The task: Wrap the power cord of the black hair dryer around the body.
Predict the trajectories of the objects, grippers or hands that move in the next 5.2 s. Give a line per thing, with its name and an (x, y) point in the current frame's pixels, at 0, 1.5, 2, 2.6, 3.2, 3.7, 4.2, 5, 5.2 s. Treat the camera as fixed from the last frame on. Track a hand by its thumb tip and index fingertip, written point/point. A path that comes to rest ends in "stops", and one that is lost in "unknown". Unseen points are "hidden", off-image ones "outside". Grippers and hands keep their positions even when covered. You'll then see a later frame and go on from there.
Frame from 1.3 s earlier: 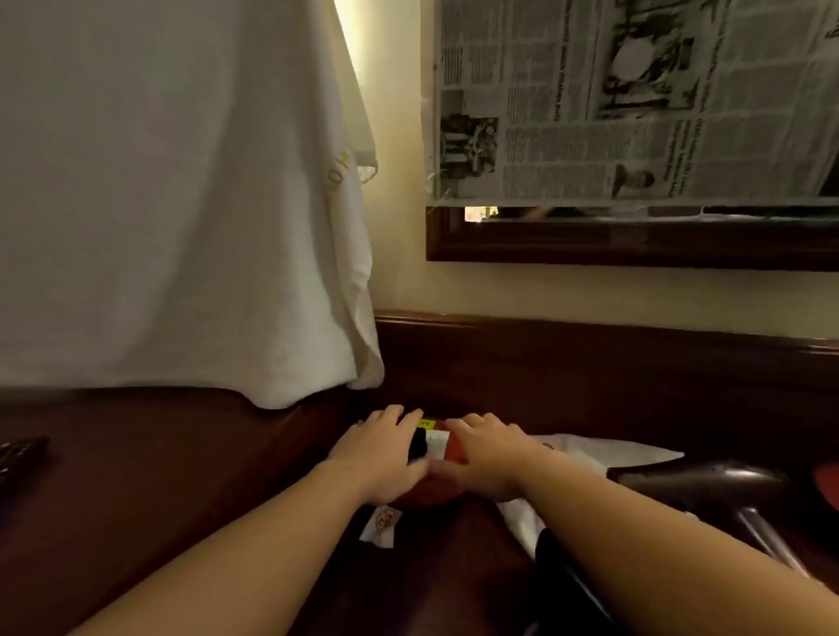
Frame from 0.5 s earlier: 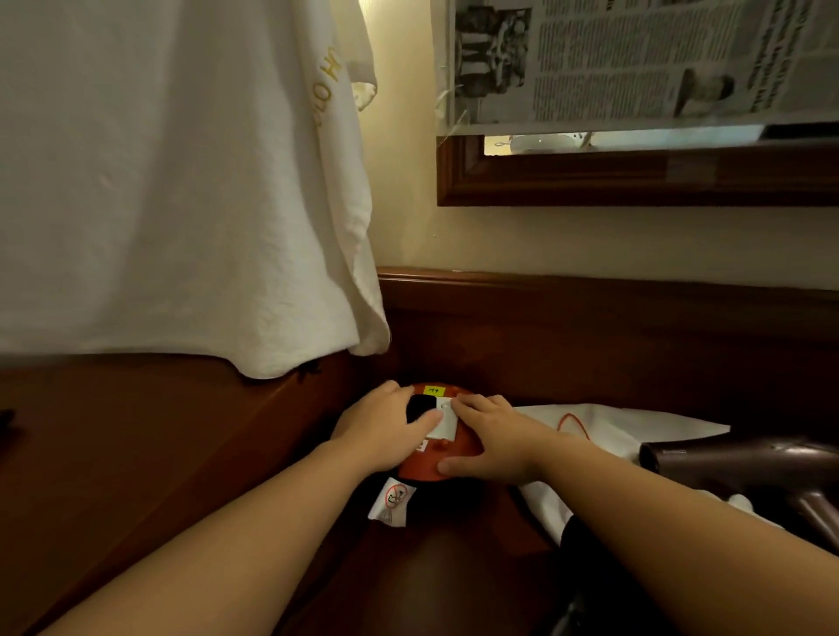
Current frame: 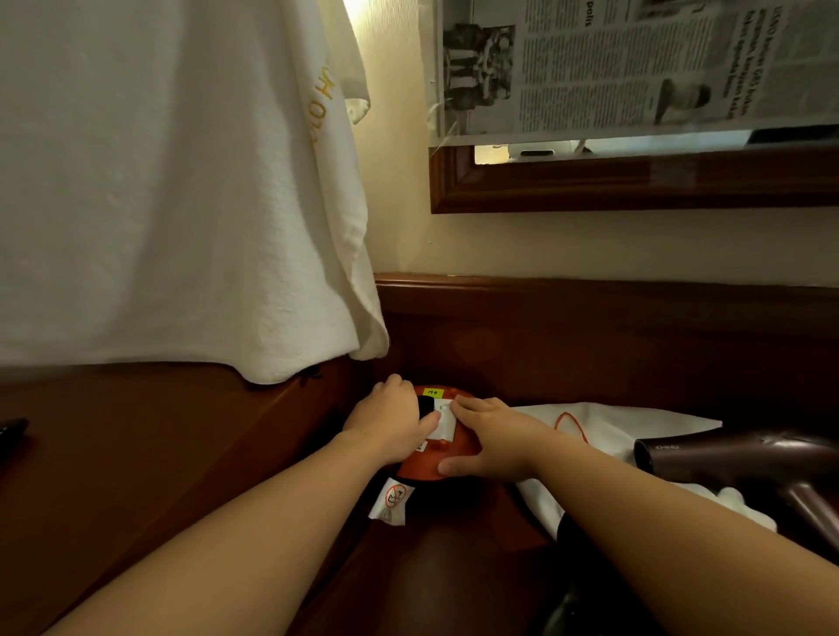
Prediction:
black hair dryer with cord: (586, 570) (623, 575) (598, 626) (496, 516) (413, 417) (421, 429) (479, 476) (493, 487) (488, 480)
left hand: (436, 410)/(406, 399) (457, 601)/(447, 553) (516, 573)/(496, 532) (504, 495)/(444, 464) (420, 388)/(338, 369) (442, 418)/(358, 375) (494, 472)/(439, 440) (524, 469)/(457, 418) (510, 465)/(455, 413)
right hand: (439, 468)/(450, 398) outside (639, 481)/(620, 441) (684, 444)/(653, 419) (616, 559)/(583, 627) (610, 484)/(616, 547) (530, 536)/(499, 488) (545, 516)/(534, 517) (550, 536)/(554, 586)

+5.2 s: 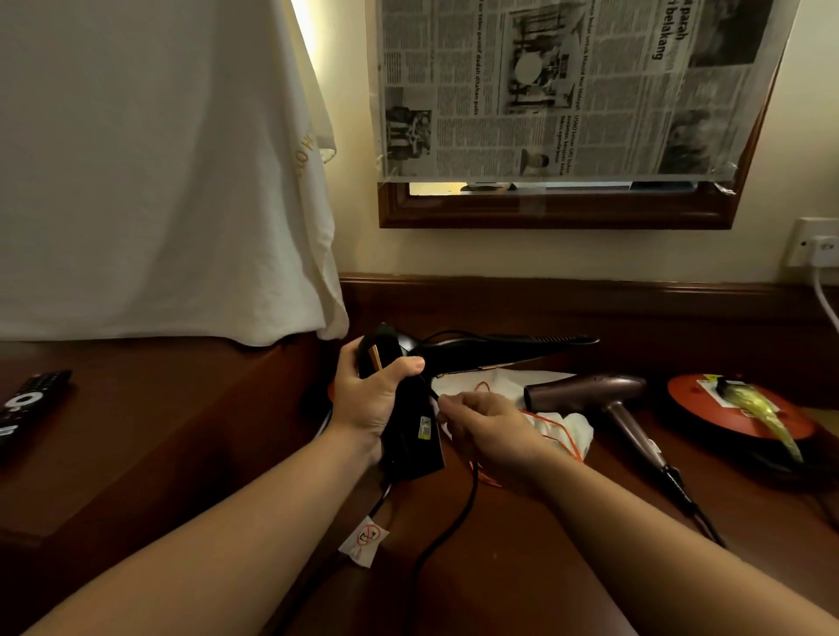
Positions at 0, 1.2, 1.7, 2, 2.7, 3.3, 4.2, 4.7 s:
black hair dryer with cord: (412, 387) (385, 369) (382, 350) (395, 363) (376, 367) (386, 370) (376, 349) (344, 331)
left hand: (420, 364)/(391, 344) (413, 357)/(380, 316) (398, 326)/(366, 309) (418, 350)/(402, 307) (407, 353)/(374, 308) (405, 354)/(397, 313) (389, 330)/(377, 284) (366, 305)/(331, 275)
right hand: (439, 396)/(442, 424) (456, 371)/(441, 376) (432, 408)/(427, 427) unknown

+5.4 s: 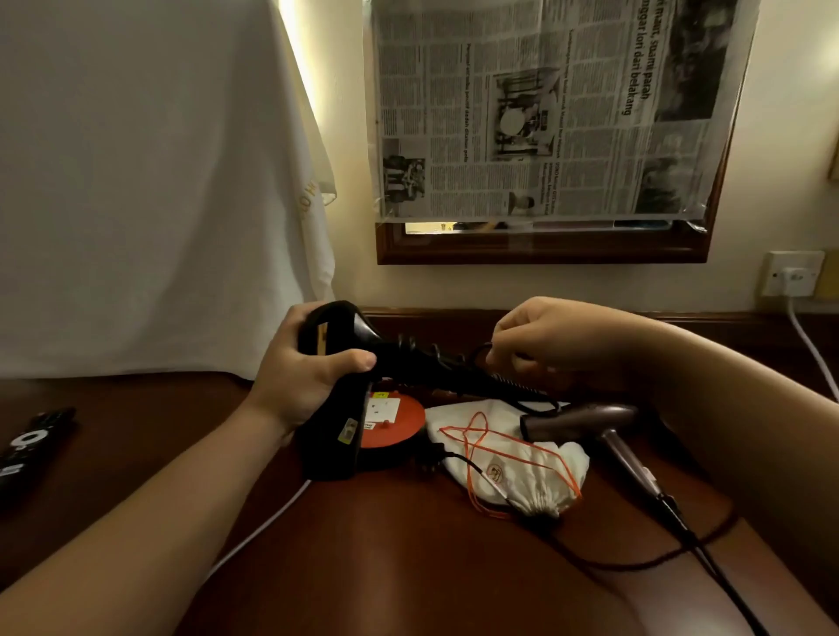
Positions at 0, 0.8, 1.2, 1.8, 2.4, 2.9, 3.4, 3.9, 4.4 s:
black hair dryer with cord: (350, 379) (360, 394) (341, 373) (341, 381) (314, 354) (327, 390) (316, 361) (309, 322) (352, 390)
left hand: (377, 363)/(356, 317) (367, 379)/(364, 317) (369, 361)/(328, 315) (340, 372)/(343, 307) (332, 341)/(290, 300) (330, 381)/(325, 310) (339, 346)/(298, 296) (321, 297)/(284, 270) (377, 383)/(364, 311)
right hand: (490, 354)/(495, 372) (492, 413)/(513, 414) (474, 361)/(468, 383) (469, 390)/(486, 413) (438, 408)/(413, 419) (459, 368)/(475, 387) (433, 376)/(408, 377) (416, 370)/(401, 398) (460, 346)/(484, 342)

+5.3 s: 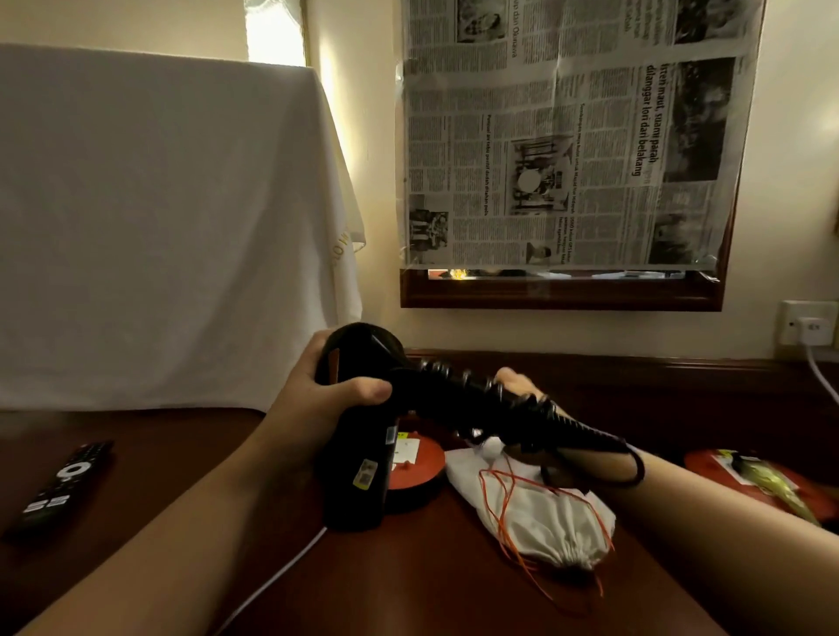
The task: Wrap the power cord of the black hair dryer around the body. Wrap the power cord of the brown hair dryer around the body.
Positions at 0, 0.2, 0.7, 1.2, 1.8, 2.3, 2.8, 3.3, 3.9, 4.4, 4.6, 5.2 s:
black hair dryer with cord: (376, 409) (387, 441) (411, 472) (427, 514) (348, 621) outside outside (502, 577) stops
left hand: (384, 395)/(371, 338) (398, 423)/(393, 369) (423, 455)/(413, 393) (425, 466)/(415, 424) (374, 532)/(360, 520) (350, 537)/(321, 537) (359, 519)/(333, 506) (586, 516)/(552, 478) (744, 525)/(720, 476) (745, 517)/(730, 477) (737, 512)/(732, 477) (739, 529)/(735, 476)
right hand: (467, 405)/(473, 415) (458, 376)/(462, 374) (483, 389)/(450, 359) (442, 433)/(426, 422) (387, 626)/(381, 513) (363, 581)/(359, 535) (375, 601)/(371, 532) (597, 525)/(587, 492) (734, 495)/(745, 468) (748, 481)/(757, 447) (742, 469)/(760, 447) (745, 445)/(769, 445)

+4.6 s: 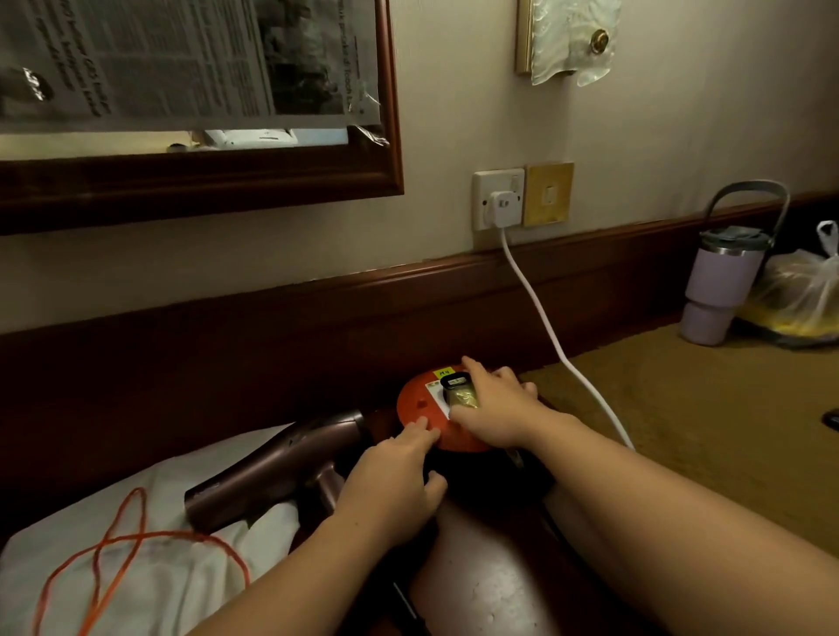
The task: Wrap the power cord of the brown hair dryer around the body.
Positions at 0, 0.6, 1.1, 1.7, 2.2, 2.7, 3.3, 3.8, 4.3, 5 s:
brown hair dryer with cord: (291, 467) (291, 467) (309, 458) (253, 475) outside outside hidden hidden hidden outside
left hand: (440, 465)/(438, 414) (441, 490)/(438, 415) (353, 472)/(317, 403) (320, 443)/(261, 406) (106, 443)/(59, 434) outside outside outside/(24, 549) outside/(70, 539) outside
right hand: (444, 405)/(466, 360) (444, 375)/(470, 362) (466, 497)/(475, 461) (463, 534)/(460, 467) (444, 621)/outside (417, 610)/outside outside outside outside outside

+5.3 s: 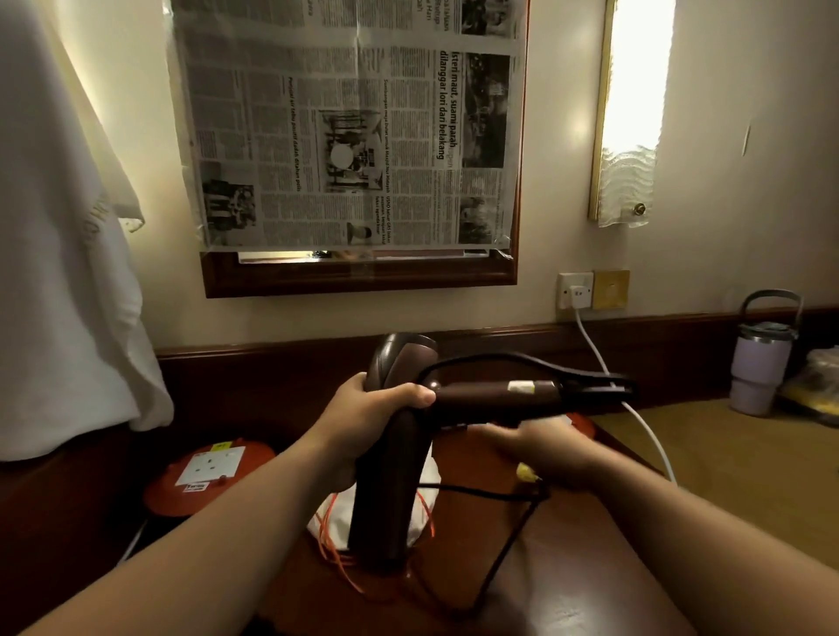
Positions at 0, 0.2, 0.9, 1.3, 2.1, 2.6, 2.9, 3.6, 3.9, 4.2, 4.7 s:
brown hair dryer with cord: (399, 433) (391, 445) (384, 425) (381, 423) (377, 427) (385, 427) (395, 434) (400, 448) (384, 447) (372, 433) (384, 419)
left hand: (433, 400)/(414, 392) (436, 424)/(405, 400) (436, 396)/(376, 378) (428, 390)/(370, 376) (425, 391)/(369, 389) (430, 386)/(377, 383) (445, 394)/(392, 388) (443, 431)/(419, 403) (436, 421)/(392, 398) (421, 404)/(370, 385) (419, 380)/(382, 375)
right hand: (474, 434)/(499, 448) (489, 373)/(521, 389) (467, 432)/(443, 437) (472, 451)/(439, 411) (489, 448)/(468, 429) (457, 430)/(441, 431) (438, 444)/(418, 441) (497, 444)/(508, 453) (474, 399)/(488, 418) (475, 428)/(472, 436) (444, 459)/(420, 456)

